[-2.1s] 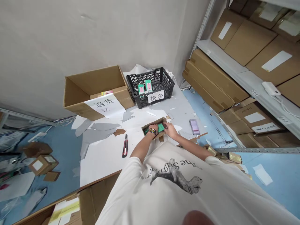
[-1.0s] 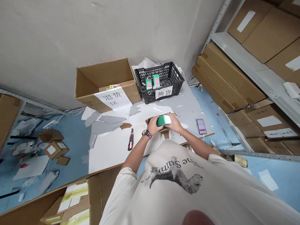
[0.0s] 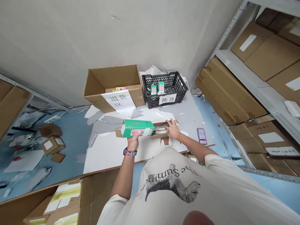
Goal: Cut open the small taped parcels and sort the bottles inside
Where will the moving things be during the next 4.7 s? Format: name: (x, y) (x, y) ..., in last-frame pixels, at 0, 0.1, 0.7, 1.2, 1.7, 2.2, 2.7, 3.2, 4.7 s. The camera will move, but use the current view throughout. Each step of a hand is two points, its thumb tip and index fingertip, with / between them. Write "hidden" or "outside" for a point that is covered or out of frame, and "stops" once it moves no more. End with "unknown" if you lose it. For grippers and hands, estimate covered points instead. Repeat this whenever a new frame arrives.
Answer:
small open cardboard box: (160, 129) (160, 130) (156, 122) stops
green and pink product carton: (138, 129) (138, 131) (154, 135) (156, 136) (155, 138) hidden hidden hidden (155, 135)
pale bottle with light blue cap: hidden hidden (154, 134) (155, 132) (157, 129) (156, 125) (155, 123) (155, 126) (156, 136)
left hand: (141, 130)/(136, 123) (142, 132)/(138, 125) (160, 140)/(154, 131) (161, 140)/(156, 133) (160, 140)/(156, 133) (144, 131)/(155, 131) (151, 134)/(150, 126) (156, 135)/(149, 128) (159, 139)/(151, 134)
right hand: (169, 134)/(166, 131) (168, 133)/(165, 130) (161, 127)/(158, 121) (157, 134)/(154, 134) (161, 128)/(157, 121) (163, 118)/(159, 110) (157, 117)/(156, 107) (159, 119)/(159, 109) (158, 139)/(152, 134)

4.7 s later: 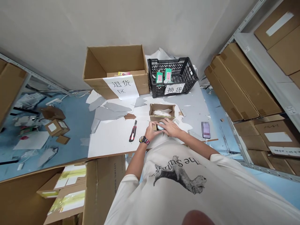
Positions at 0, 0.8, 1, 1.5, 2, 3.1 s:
small open cardboard box: (162, 112) (162, 112) (162, 112) (162, 112) (161, 112) outside
green and pink product carton: (159, 127) (166, 125) (169, 82) (159, 78) stops
pale bottle with light blue cap: (160, 128) (166, 126) (171, 84) (166, 79) (162, 76) (162, 76)
left hand: (163, 131)/(155, 125) (166, 130)/(165, 120) (171, 89)/(167, 77) (156, 91)/(153, 82) (150, 112)/(151, 112) (267, 167)/(264, 160)
right hand: (162, 131)/(156, 126) (168, 130)/(164, 120) (170, 89)/(167, 76) (158, 84)/(157, 74) (168, 122)/(172, 110) outside

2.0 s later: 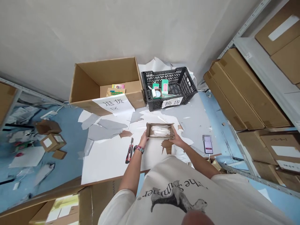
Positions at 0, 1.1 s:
small open cardboard box: (160, 131) outside
left hand: (148, 130)/(149, 129) (284, 199)/(278, 186)
right hand: (169, 140)/(172, 125) outside

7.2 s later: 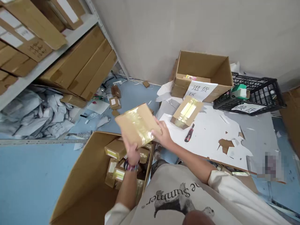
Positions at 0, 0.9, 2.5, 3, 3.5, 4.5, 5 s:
flatter yellow-taped parcel: (187, 112) (190, 113) (218, 131) (217, 134) (230, 134) (219, 130) (218, 129)
taller yellow-taped parcel: (138, 126) (170, 109) stops
right hand: (151, 131)/(153, 118) (185, 130)/(186, 122) (230, 139)/(231, 134) (238, 144)/(228, 142) (246, 146)/(236, 142) (246, 143)/(240, 138) (243, 145)/(236, 141)

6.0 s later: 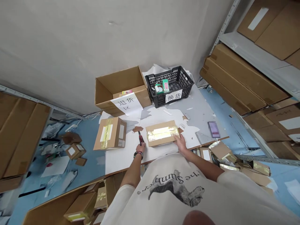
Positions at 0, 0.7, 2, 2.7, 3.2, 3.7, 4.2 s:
red and black utility knife: (141, 138) (172, 125) (132, 131) (176, 116) (180, 117) (177, 117) (140, 126)
flatter yellow-taped parcel: (162, 133) (160, 130) (156, 127) stops
left hand: (145, 140)/(143, 143) (143, 139)/(141, 136) (150, 136)/(144, 126) (150, 135)/(143, 126) (150, 133)/(143, 125) (152, 133)/(145, 126) (152, 133)/(145, 126)
right hand: (174, 134)/(174, 132) (173, 127)/(173, 124) (152, 128)/(151, 127) (182, 118)/(179, 119) (181, 121)/(178, 120) (183, 119)/(180, 119) (154, 125)/(153, 125)

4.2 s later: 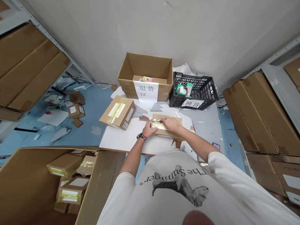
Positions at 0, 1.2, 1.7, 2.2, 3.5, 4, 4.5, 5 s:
red and black utility knife: (161, 121) (190, 127) (194, 132) (186, 133) (194, 120) (189, 131) (188, 130) (187, 131)
left hand: (158, 129)/(153, 119) (159, 127)/(155, 119) (173, 126)/(175, 117) (173, 125)/(174, 117) (174, 125)/(176, 120) (177, 138)/(177, 128) (177, 138)/(178, 130) (177, 139)/(178, 131)
right hand: (164, 123)/(162, 122) (194, 131)/(190, 129) (195, 134)/(193, 130) (189, 138)/(186, 131) (193, 123)/(193, 119) (193, 134)/(189, 132) (191, 131)/(190, 132) (189, 133)/(188, 135)

